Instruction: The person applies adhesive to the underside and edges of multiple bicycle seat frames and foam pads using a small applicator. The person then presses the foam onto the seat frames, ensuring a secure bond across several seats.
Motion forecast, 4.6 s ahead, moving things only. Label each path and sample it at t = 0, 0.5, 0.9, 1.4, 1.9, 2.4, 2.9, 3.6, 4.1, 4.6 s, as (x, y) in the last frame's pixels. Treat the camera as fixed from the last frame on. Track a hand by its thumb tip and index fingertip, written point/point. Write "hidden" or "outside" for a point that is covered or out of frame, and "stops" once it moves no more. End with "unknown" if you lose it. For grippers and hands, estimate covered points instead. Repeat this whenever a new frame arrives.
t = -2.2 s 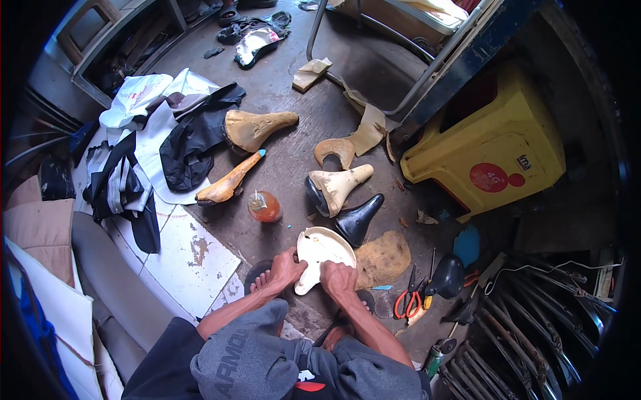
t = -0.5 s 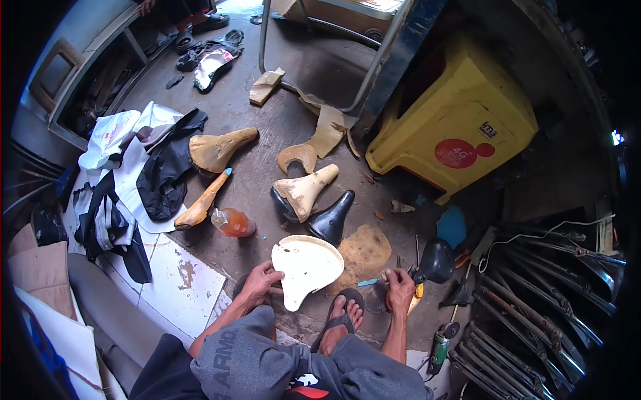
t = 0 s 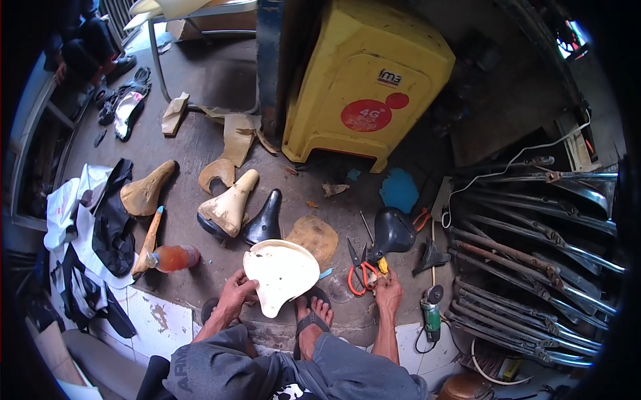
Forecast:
white foam saddle pad: (279, 272) (297, 240) (282, 221) (271, 229) (247, 235) (259, 250) (293, 210) (288, 233) (286, 199) (282, 211)
wide black saddle shell: (392, 232) (391, 230) (390, 227) (304, 216) (277, 223) (270, 223) (304, 247) (297, 264) (294, 236) (280, 242)
small foam glue applicator: (382, 277) (385, 241) (390, 236) (349, 244) (284, 255) (271, 285) (342, 206) (344, 208) (347, 210) (324, 207)
left hand: (255, 283)/(256, 272) (275, 257)/(277, 243) (271, 243)/(263, 221) (274, 245)/(261, 220) (227, 239)/(266, 213) (232, 233)/(269, 212) (287, 249)/(274, 229) (269, 242)/(272, 227) (258, 217)/(258, 205) (240, 212)/(233, 194)
right hand: (377, 277)/(389, 266) (391, 244)/(380, 245) (402, 239)/(395, 240) (319, 254)/(326, 241) (293, 260)/(297, 245) (279, 285)/(284, 252) (353, 215)/(335, 212) (317, 237)/(320, 227) (354, 225)/(339, 201) (331, 220)/(304, 221)

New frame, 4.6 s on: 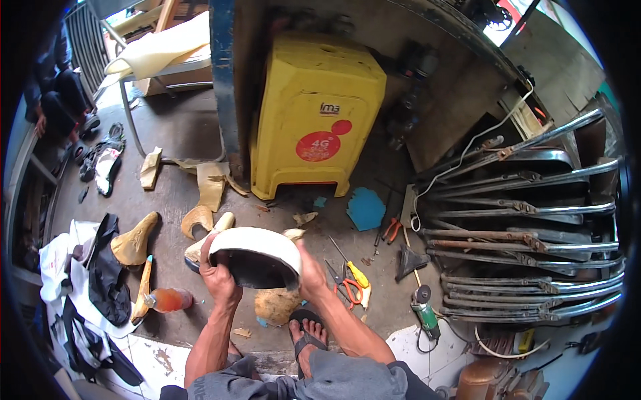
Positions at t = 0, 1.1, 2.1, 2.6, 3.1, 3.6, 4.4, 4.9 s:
white foam saddle pad: (255, 242) (302, 256) (319, 243) stops
narrow dark gray saddle shell: (411, 263) (411, 263) (408, 261) (255, 298) (189, 327) stops
bottle of amber glue: (169, 300) (169, 300) (169, 300) (169, 300) (166, 295) (179, 307) (182, 317) (151, 313)
small foam glue applicator: (293, 234) (362, 245) (412, 269) (301, 289) (251, 303) (204, 277) (198, 292) (258, 237)
left hand: (220, 248)/(211, 233) (278, 247)/(283, 252) (263, 287)/(268, 290) (205, 321)/(194, 320) (185, 293)/(166, 291) (199, 308)/(182, 306) (202, 317)/(187, 315) (171, 309)/(159, 309)
right hand: (301, 244)/(278, 249) (364, 248)/(351, 250) (404, 266)/(409, 267) (306, 290)/(302, 291) (255, 304)/(256, 304) (212, 279)/(209, 271) (204, 294)/(202, 289) (264, 239)/(257, 243)

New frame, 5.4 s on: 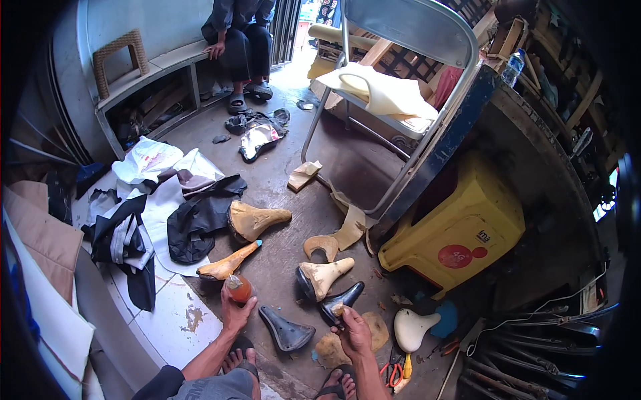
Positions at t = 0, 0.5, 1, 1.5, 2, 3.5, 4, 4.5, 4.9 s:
narrow dark gray saddle shell: (287, 331) (283, 331) (276, 322) (286, 338) (281, 325) (306, 307) (305, 304) (306, 307) (313, 305)
small foam glue applicator: (339, 310) (313, 324) (330, 312) (304, 284) (304, 323) (332, 308) (311, 317) (336, 298) (353, 297)
left hand: (254, 299)/(233, 283) (274, 321)/(280, 328) (263, 308)/(281, 310) (277, 321)/(293, 326) (266, 309)/(282, 312) (281, 292)/(303, 292) (284, 299)/(302, 293) (289, 304)/(303, 298) (292, 301)/(309, 297)
right hand: (347, 310)/(340, 309) (314, 324)/(310, 320) (339, 312)/(330, 309) (314, 288)/(313, 282) (310, 323)/(309, 318) (336, 314)/(335, 308) (315, 326)/(316, 317) (339, 306)/(339, 299) (352, 303)/(349, 297)

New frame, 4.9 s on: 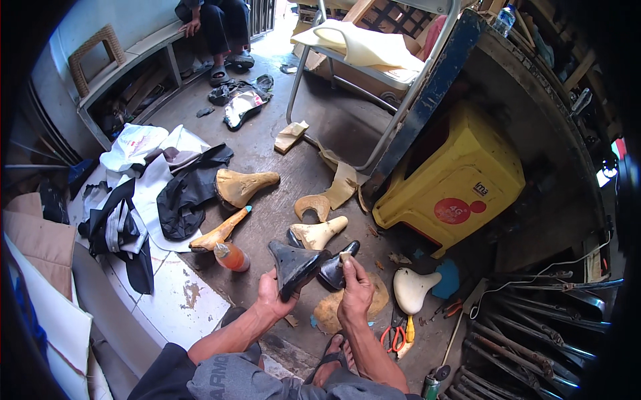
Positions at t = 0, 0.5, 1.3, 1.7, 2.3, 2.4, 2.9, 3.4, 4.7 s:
narrow dark gray saddle shell: (294, 266) (287, 267) (272, 278) (272, 278) (272, 278) (272, 278) (272, 278) (272, 278) (279, 283)
bottle of amber glue: (232, 257) (232, 257) (232, 257) (237, 251) (277, 287) (275, 285) (221, 260) stops
small foam glue applicator: (346, 257) (303, 271) (330, 274) (321, 277) (304, 277) (301, 278) (302, 310) (299, 301) (340, 286)
left hand: (284, 266)/(302, 260) (275, 266)/(290, 258) (261, 284)/(251, 281) (252, 259)/(233, 249) (272, 291)/(264, 287) (269, 289)/(260, 284) (234, 264)/(220, 260) (241, 289)/(225, 283) (283, 291)/(291, 282)
right hand: (344, 264)/(341, 257) (308, 283)/(310, 271) (337, 280)/(336, 274) (326, 280)/(324, 275) (309, 280)/(309, 275) (306, 283)/(306, 278) (306, 307)/(302, 306) (306, 301)/(298, 299) (347, 287)/(337, 284)

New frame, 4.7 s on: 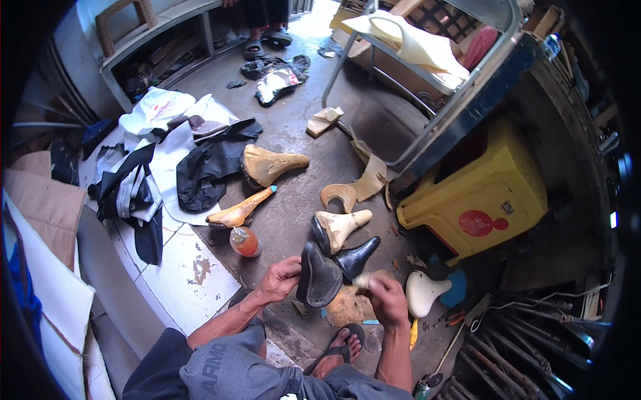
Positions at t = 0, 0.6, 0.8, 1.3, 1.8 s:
narrow dark gray saddle shell: (317, 277) (342, 284) (336, 284) (337, 297) (325, 266)
small foam glue applicator: (362, 282) (338, 275) (338, 277) (327, 275) (308, 301)
left hand: (301, 278)/(311, 270) (297, 291)/(318, 287) (295, 289)/(316, 286) (313, 292)/(322, 283) (310, 276)/(315, 274)
right hand: (369, 283)/(359, 279) (346, 275)/(338, 276) (346, 278)/(339, 277) (334, 283)/(335, 273) (319, 307)/(314, 297)

